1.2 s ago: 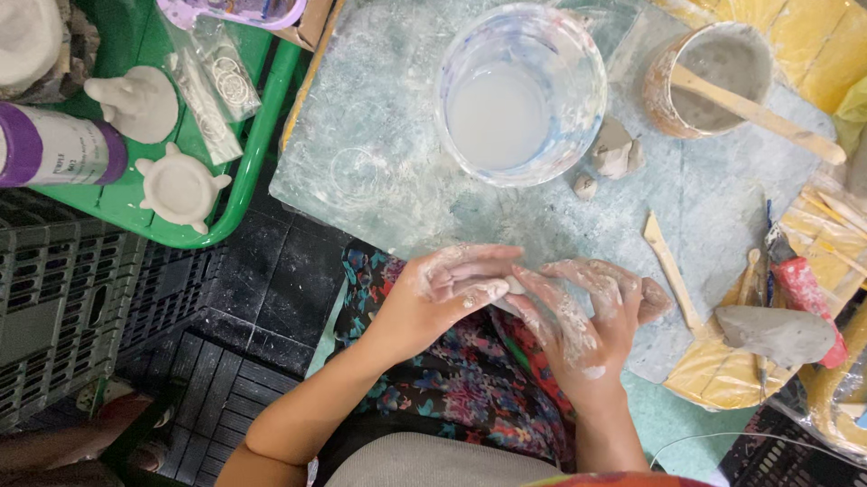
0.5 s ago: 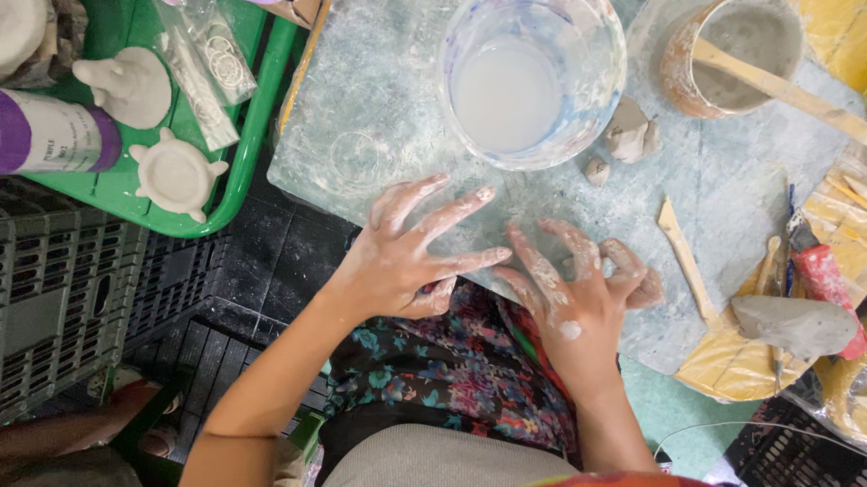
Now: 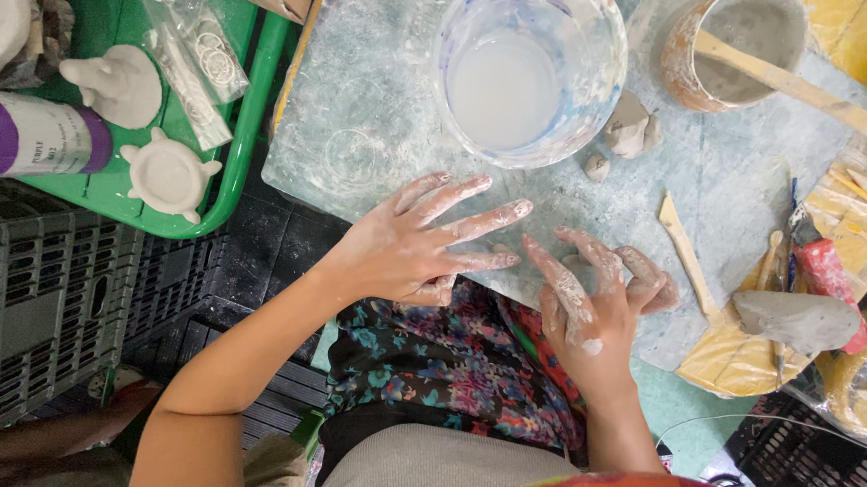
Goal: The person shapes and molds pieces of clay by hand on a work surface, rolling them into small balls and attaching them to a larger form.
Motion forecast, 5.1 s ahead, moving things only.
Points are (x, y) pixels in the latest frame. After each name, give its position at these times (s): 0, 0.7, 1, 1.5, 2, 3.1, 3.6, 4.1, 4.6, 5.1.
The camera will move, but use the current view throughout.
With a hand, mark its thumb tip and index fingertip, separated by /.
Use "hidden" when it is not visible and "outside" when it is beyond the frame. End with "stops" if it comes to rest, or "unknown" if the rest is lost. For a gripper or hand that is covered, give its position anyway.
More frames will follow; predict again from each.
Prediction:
left hand: (454, 285)/(513, 261) (492, 273)/(512, 241) (502, 271)/(497, 241) (484, 288)/(512, 251) (500, 281)/(517, 260) (504, 275)/(504, 241) (502, 285)/(516, 247) (490, 296)/(518, 262) (491, 276)/(510, 242) (558, 286)/(557, 248)
right hand: (558, 278)/(533, 249) (590, 290)/(576, 278) (587, 284)/(576, 268) (586, 283)/(581, 268) (593, 284)/(589, 267) (583, 289)/(576, 260) (582, 286)/(573, 263) (591, 281)/(591, 260) (592, 202)/(601, 177) (578, 276)/(596, 231)

